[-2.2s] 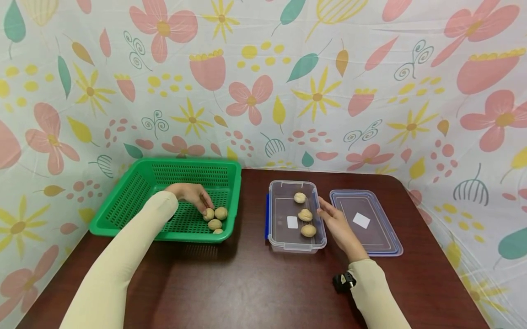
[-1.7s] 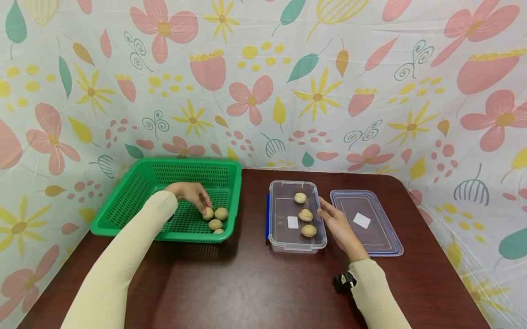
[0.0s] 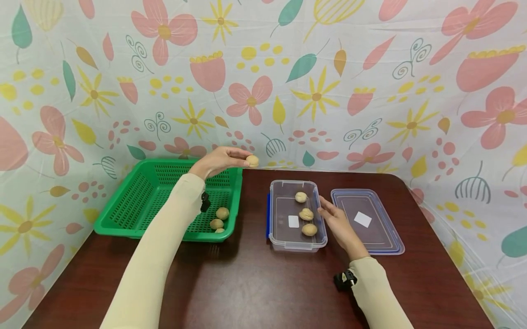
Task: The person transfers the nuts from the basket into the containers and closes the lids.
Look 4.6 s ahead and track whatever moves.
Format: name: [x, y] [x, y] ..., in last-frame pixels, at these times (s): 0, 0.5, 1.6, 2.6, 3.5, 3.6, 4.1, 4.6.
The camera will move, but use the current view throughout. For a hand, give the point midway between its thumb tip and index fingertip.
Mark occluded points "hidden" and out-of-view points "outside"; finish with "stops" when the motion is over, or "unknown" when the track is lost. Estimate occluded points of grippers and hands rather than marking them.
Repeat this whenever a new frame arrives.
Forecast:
walnut: [252, 161] [277, 159] [303, 185] [307, 198] [302, 207] stops
left hand: [260, 160] [284, 157] [311, 183] [315, 196] [313, 168] [312, 164] [286, 149] [252, 147]

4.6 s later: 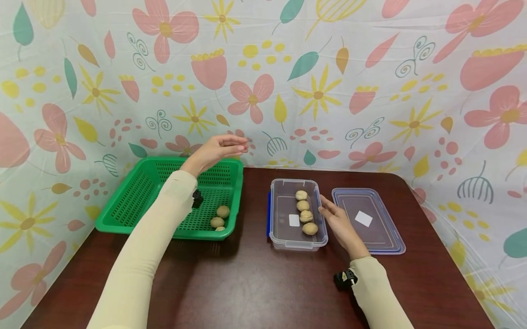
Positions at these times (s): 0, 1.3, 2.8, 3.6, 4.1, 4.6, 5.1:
walnut: [223, 211] [223, 211] [223, 210] [222, 194] [227, 184] [241, 172] [265, 169]
left hand: [253, 145] [233, 197] [233, 207] [231, 193] [235, 183] [249, 171] [272, 167]

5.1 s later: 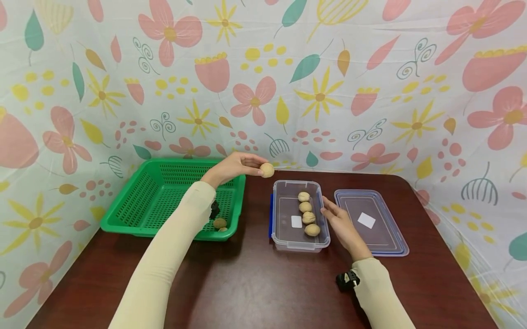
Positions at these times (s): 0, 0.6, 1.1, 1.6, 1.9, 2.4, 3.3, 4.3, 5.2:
walnut: [267, 170] [296, 172] [311, 190] [314, 219] [315, 229] [312, 240] stops
left hand: [274, 168] [303, 170] [318, 188] [322, 217] [324, 226] [322, 224] [300, 179] [241, 176] [234, 210]

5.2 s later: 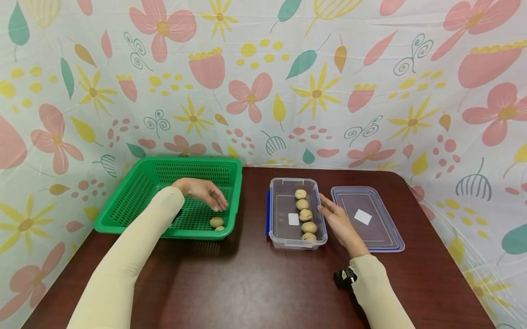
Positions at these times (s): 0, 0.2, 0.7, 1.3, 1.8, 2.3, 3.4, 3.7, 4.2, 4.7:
walnut: [217, 222] [217, 222] [216, 222] [216, 222] [215, 222] [220, 213] [209, 218] [213, 215] [220, 200] [227, 188]
left hand: [231, 209] [229, 214] [228, 220] [228, 219] [227, 220] [230, 208] [220, 218] [223, 215] [230, 200] [237, 187]

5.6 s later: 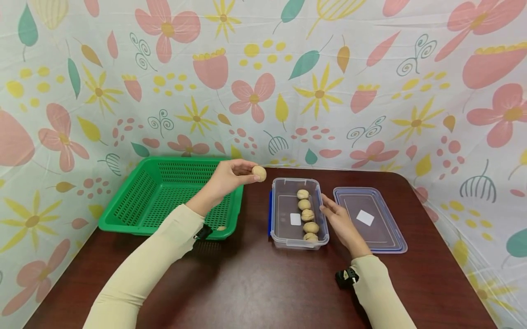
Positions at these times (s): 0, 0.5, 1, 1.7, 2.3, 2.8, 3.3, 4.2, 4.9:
walnut: [259, 174] [285, 188] [293, 204] [288, 234] stops
left hand: [268, 173] [293, 187] [303, 203] [305, 212] [301, 197] [278, 174] [243, 176] [228, 217] [228, 229]

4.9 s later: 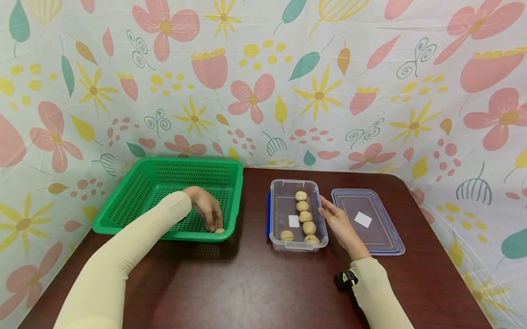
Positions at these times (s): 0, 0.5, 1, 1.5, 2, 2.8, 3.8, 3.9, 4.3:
walnut: [219, 231] [220, 230] [218, 228] [219, 216] [222, 204] [236, 187] [269, 179] [273, 178] [287, 184]
left hand: [226, 231] [228, 231] [227, 229] [228, 216] [230, 205] [244, 188] [276, 178] [279, 178] [294, 184]

